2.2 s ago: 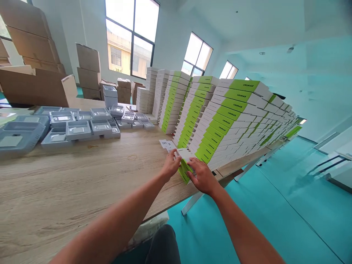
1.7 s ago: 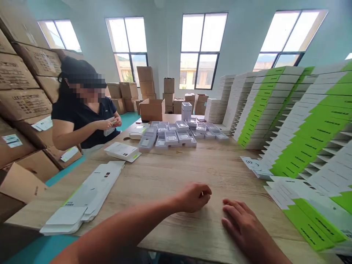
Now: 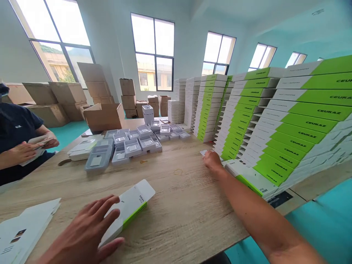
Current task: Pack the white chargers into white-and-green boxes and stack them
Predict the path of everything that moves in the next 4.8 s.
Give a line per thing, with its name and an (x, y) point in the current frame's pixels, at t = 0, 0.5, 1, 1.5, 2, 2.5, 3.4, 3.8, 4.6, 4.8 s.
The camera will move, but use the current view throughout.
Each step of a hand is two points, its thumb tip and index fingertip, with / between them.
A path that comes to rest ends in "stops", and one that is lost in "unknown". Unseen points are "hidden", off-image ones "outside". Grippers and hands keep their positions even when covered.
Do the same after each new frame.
white-and-green box: hidden (116, 187) (129, 191) (129, 195) (112, 191) (102, 188) (135, 201) (148, 218) outside outside
small printed card: (206, 153) (179, 163) (170, 174) (123, 204) hidden hidden hidden hidden hidden hidden
plastic tray with white charger: (147, 143) (147, 143) (147, 143) (147, 143) (144, 145) (153, 172) (170, 226) hidden hidden hidden
right hand: (199, 154)/(202, 151) (185, 159)/(181, 162) (175, 169)/(171, 173) (147, 217)/(125, 212) (135, 157)/(133, 152) (158, 183)/(153, 182) outside/(173, 213) (153, 246)/(167, 197) outside outside

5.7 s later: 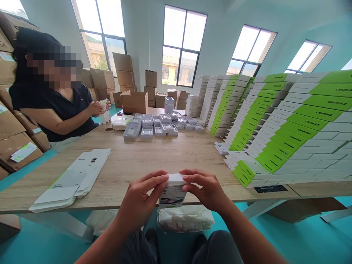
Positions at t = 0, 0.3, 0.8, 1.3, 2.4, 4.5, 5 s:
white-and-green box: (173, 190) (173, 189) (228, 158) (249, 160) stops
plastic tray with white charger: hidden hidden (175, 125) (175, 125) (175, 126) (174, 169) (174, 169)
small printed card: (222, 147) (222, 147) (222, 147) (222, 147) (222, 147) (219, 145) (210, 139)
left hand: (165, 184)/(171, 180) (166, 191)/(167, 178) (197, 201)/(201, 187) (178, 209)/(185, 200) (172, 133)/(172, 124) (130, 172)/(139, 163) (133, 158)/(139, 145)
right hand: (183, 187)/(181, 183) (184, 186)/(182, 187) (243, 175)/(231, 162) (232, 168)/(233, 160) (189, 181)/(192, 174) (216, 149)/(213, 148) (213, 136)/(209, 136)

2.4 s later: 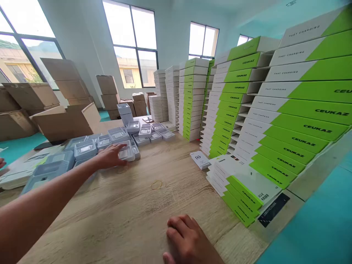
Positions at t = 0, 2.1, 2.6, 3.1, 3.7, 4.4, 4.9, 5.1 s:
plastic tray with white charger: (126, 152) (129, 247) (129, 247) (129, 247) (129, 247) (129, 247) outside outside
white-and-green box: hidden outside (54, 231) (14, 253) outside (39, 253) outside (61, 263)
small printed card: (200, 158) (197, 158) (180, 161) (154, 181) hidden hidden hidden hidden
left hand: (126, 163)/(126, 146) outside outside/(56, 215) outside/(41, 234) outside/(44, 256) outside/(34, 250) outside/(44, 254) outside/(58, 248)
right hand: (162, 258)/(165, 237) (194, 165)/(190, 163) (183, 157)/(179, 155) (153, 190)/(157, 184) unknown

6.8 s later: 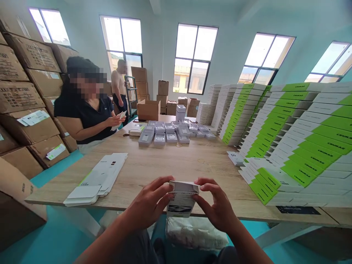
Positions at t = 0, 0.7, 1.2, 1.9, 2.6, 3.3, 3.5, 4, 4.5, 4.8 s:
white-and-green box: (182, 199) (183, 197) (182, 199) (182, 198) (271, 169) (266, 167) (275, 168) stops
plastic tray with white charger: (145, 138) (145, 138) (145, 138) (145, 138) (145, 138) (145, 138) (145, 138) (145, 138) (145, 136) (174, 145)
left hand: (168, 195)/(173, 192) (177, 187)/(181, 182) (174, 192)/(182, 185) (176, 197)/(178, 181) (213, 220)/(224, 214) (179, 188)/(186, 184) (180, 190)/(182, 192) (157, 139)/(153, 135) (153, 135)/(144, 132) (174, 149)/(174, 143)
right hand: (198, 196)/(196, 190) (191, 189)/(191, 191) (192, 193)/(191, 192) (195, 195)/(192, 190) (275, 176)/(286, 171) (248, 179)/(246, 169) (202, 176)/(204, 178) (195, 158)/(198, 166) (196, 158)/(197, 163) (197, 157)/(197, 162)

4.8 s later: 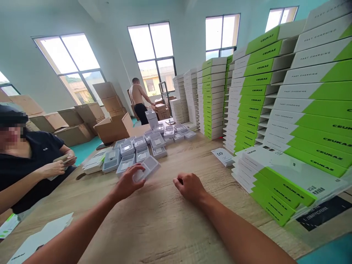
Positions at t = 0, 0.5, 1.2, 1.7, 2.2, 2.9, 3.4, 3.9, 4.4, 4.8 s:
plastic tray with white charger: (145, 169) (163, 180) stops
white-and-green box: (47, 235) (47, 235) (47, 235) (47, 235) (47, 235) (47, 235) outside outside outside outside
left hand: (142, 179)/(142, 169) (159, 202)/(162, 190) (154, 202)/(155, 183) (152, 205)/(155, 186) (153, 203)/(156, 185) (111, 222)/(110, 198) outside outside unknown
right hand: (175, 180)/(178, 186) (193, 169)/(191, 170) (182, 182)/(177, 181) (187, 176)/(184, 179) (184, 177)/(182, 177) (174, 190)/(172, 179) (135, 249)/(139, 233) unknown

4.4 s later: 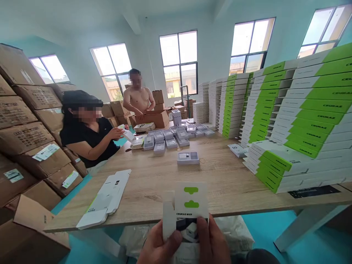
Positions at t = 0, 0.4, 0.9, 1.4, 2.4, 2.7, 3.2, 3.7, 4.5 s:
white-and-green box: (187, 224) (195, 232) (195, 229) (192, 223) (202, 242) (202, 254) outside outside outside
left hand: (177, 231)/(183, 221) (180, 207)/(189, 208) (181, 202)/(194, 206) (175, 199)/(188, 206) (187, 262)/(201, 218) (188, 262)/(203, 241) outside outside outside
right hand: (196, 218)/(190, 217) (200, 205)/(194, 215) (206, 207)/(195, 209) (202, 220)/(195, 224) (222, 214)/(202, 227) (215, 240)/(196, 233) outside outside outside

